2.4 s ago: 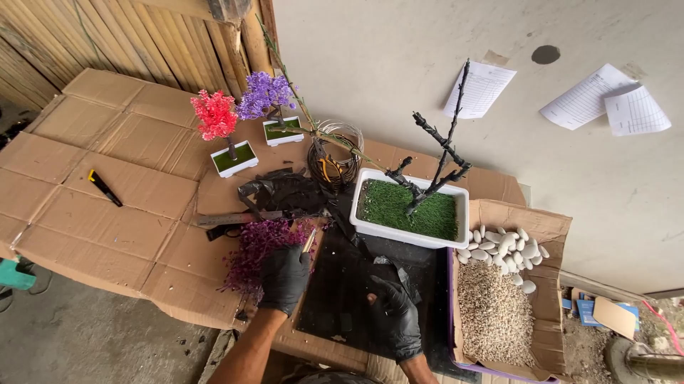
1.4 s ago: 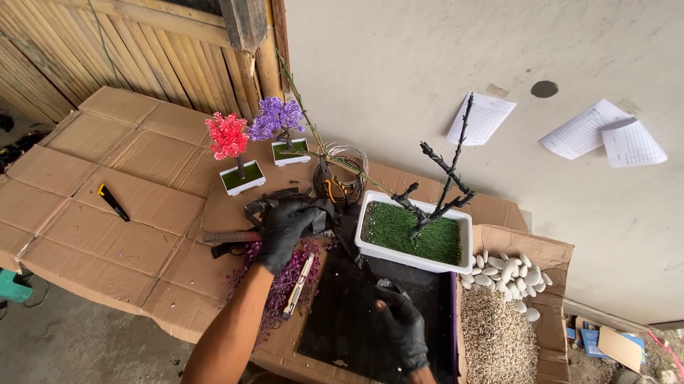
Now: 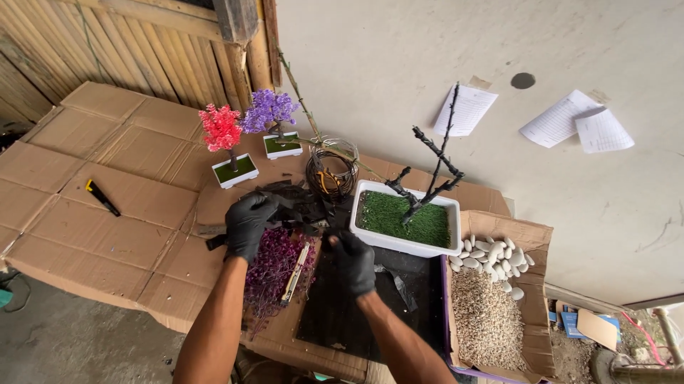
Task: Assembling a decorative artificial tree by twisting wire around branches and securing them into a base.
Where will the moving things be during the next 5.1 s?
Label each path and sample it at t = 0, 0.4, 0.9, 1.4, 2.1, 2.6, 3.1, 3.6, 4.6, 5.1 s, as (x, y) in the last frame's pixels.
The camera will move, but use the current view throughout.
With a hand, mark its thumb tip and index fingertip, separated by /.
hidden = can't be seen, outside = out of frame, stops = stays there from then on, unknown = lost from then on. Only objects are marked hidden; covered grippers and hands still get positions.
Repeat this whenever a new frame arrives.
black plastic strip: (398, 283) (398, 283) (398, 283) (398, 283) (378, 258) (373, 286) (387, 294) (356, 298) (384, 273) (384, 273)
long black plastic strip: hidden hidden hidden hidden hidden hidden hidden hidden (303, 207) (301, 227)
left hand: (277, 196)/(275, 200) (277, 179)/(277, 184) (266, 196)/(259, 193) (329, 238)/(335, 219) (296, 211)/(292, 189) (388, 310)/(392, 302) (314, 300)/(321, 294) (272, 277)/(275, 267) (307, 212)/(306, 202) (299, 219)/(307, 213)
right hand: (324, 239)/(331, 235) (290, 206)/(293, 199) (328, 246)/(327, 236) (334, 283)/(335, 274) (381, 267)/(382, 264) (387, 312)/(384, 305) (470, 302)/(466, 294) (430, 283)/(434, 279) (428, 275)/(447, 251) (326, 253)/(322, 237)

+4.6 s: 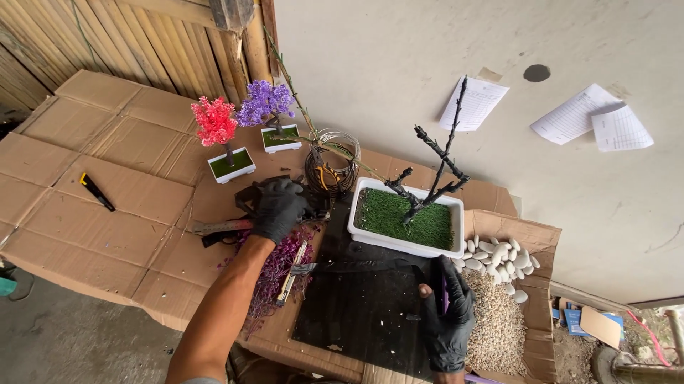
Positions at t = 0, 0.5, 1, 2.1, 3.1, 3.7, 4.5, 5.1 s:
cream utility knife: (292, 272) (292, 272) (292, 272) hidden hidden (349, 274) (359, 272) (379, 271)
long black plastic strip: (299, 206) (291, 236) (315, 249) (298, 268) (243, 315) (257, 313) (300, 298) (313, 289)
left hand: (303, 212)/(303, 201) (288, 229)/(298, 220) (292, 252)/(292, 245) (228, 270)/(239, 255) (203, 304)/(209, 283) (247, 290)/(253, 272) (292, 274)/(305, 258) (315, 273)/(322, 249)
right hand: (424, 288)/(445, 263) (315, 265)/(312, 247) (343, 255)/(339, 258) (351, 264)/(342, 251) (295, 288)/(305, 268) (342, 293)/(346, 296) (365, 293)/(360, 300) (360, 280)/(357, 292)

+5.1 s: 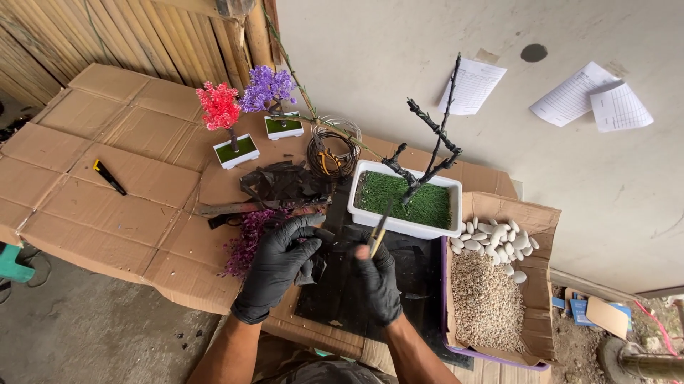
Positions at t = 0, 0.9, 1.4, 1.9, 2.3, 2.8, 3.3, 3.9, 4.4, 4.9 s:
cream utility knife: (376, 240) (354, 241) (367, 252) (377, 248) (374, 253) (371, 253) (381, 258) (319, 232) (317, 234) (307, 194)
long black plastic strip: (313, 256) (331, 232) (327, 242) (354, 241) (351, 246) (342, 246) (306, 267) (254, 280) (246, 275) (245, 284)
left hand: (315, 241)/(322, 219) (324, 248)/(313, 231) (310, 259)/(331, 204) (348, 247)/(355, 242) (353, 252)/(357, 254) (357, 256)/(357, 264) (306, 244)/(311, 233) (242, 273)/(245, 260) (235, 273)/(235, 261) (235, 279)/(231, 266)
right hand: (358, 248)/(356, 260) (364, 254)/(365, 237) (377, 265)/(374, 244) (383, 268)/(390, 246) (379, 274)/(387, 259) (376, 273)/(383, 261) (380, 280)/(387, 261) (324, 229)/(310, 252) (313, 236)/(308, 230) (311, 203)/(308, 189)

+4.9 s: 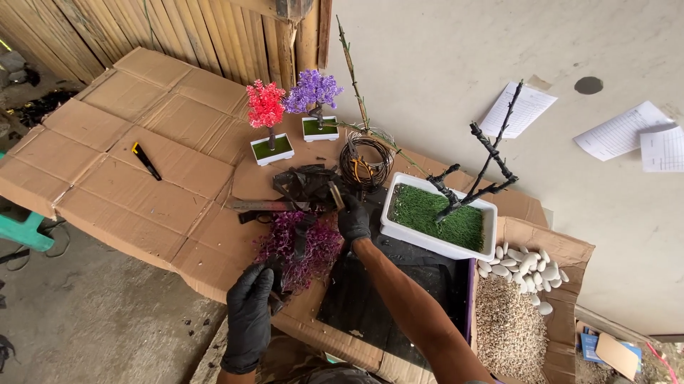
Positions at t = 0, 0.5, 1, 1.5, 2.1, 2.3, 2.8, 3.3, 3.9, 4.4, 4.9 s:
cream utility knife: (338, 198) (344, 205) (312, 182) (319, 194) stops
white planter with wired branches: (439, 217) (439, 217) (439, 217) (439, 217) (439, 217) (439, 217) (439, 217) (438, 214) (438, 242) (437, 265) (434, 264)
long black plastic strip: (278, 284) (281, 289) (289, 286) (328, 261) (389, 298) (411, 311) outside (414, 354) (421, 365) (424, 375) (407, 377)
left hand: (269, 278)/(265, 264) (272, 275)/(272, 263) (281, 273)/(279, 262) (317, 256)/(318, 246) (286, 274)/(292, 256) (285, 278)/(291, 260) (384, 230)/(387, 224) (394, 190)/(387, 188) (399, 243)/(391, 246) (401, 278)/(396, 279) (393, 261)/(389, 262)
right hand: (341, 208)/(339, 194) (348, 219)/(346, 195) (327, 191)/(318, 177) (338, 261)/(327, 249) (519, 294)/(529, 289) (574, 324)/(588, 317) (584, 338)/(579, 328) (468, 242)/(456, 246) (475, 247)/(473, 256) (485, 267)/(481, 283) (481, 277)/(474, 291)

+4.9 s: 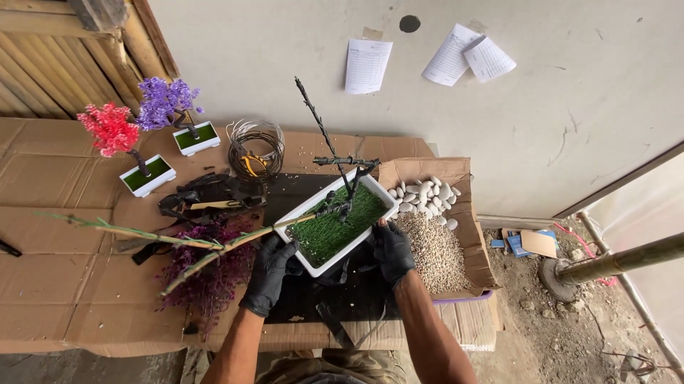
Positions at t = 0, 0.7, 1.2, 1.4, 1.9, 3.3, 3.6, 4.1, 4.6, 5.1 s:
long black plastic strip: (347, 333) (347, 329) (336, 297) (333, 297) (320, 298) (318, 274) (313, 277) (317, 265) (313, 272) (308, 260)
left hand: (297, 234)/(295, 238) (288, 241)/(291, 239) (331, 274)/(330, 243) (332, 269)/(340, 246) (324, 270)/(323, 265) (305, 255)/(312, 246) (304, 256)/(306, 242) (292, 254)/(307, 236) (307, 245)/(308, 237) (306, 234)/(305, 228)
right hand: (380, 217)/(379, 231) (382, 242)/(374, 242) (358, 246)/(351, 241) (344, 246)/(338, 237) (326, 265)/(327, 236) (320, 257)/(317, 257) (319, 268)/(312, 261) (335, 252)/(328, 246) (324, 262)/(329, 244) (308, 242)/(308, 236)

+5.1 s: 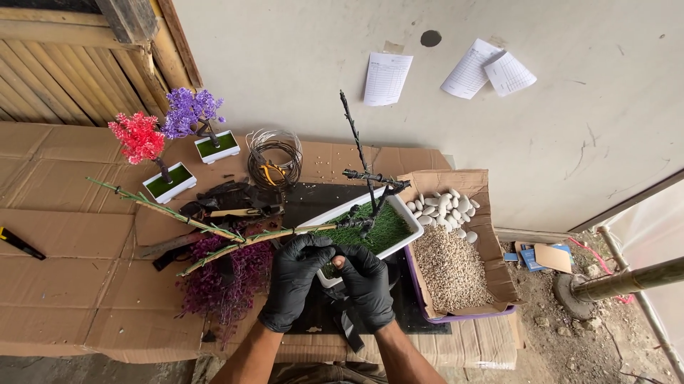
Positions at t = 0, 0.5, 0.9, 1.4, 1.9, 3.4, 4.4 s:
long black plastic strip: (333, 275) (328, 257) (319, 251) (322, 243) (322, 241) (331, 237) (325, 227)
left hand: (331, 249)/(330, 242) (320, 232)/(323, 234) (315, 218)/(316, 213) (326, 218)/(326, 224) (312, 221)/(324, 212) (317, 211)/(327, 204) (331, 230)/(324, 204)
right hand: (334, 257)/(333, 251) (334, 247)/(332, 246) (326, 242)/(324, 237) (329, 240)/(327, 235) (326, 243)/(335, 232) (334, 237)/(340, 235) (340, 241)/(343, 225)

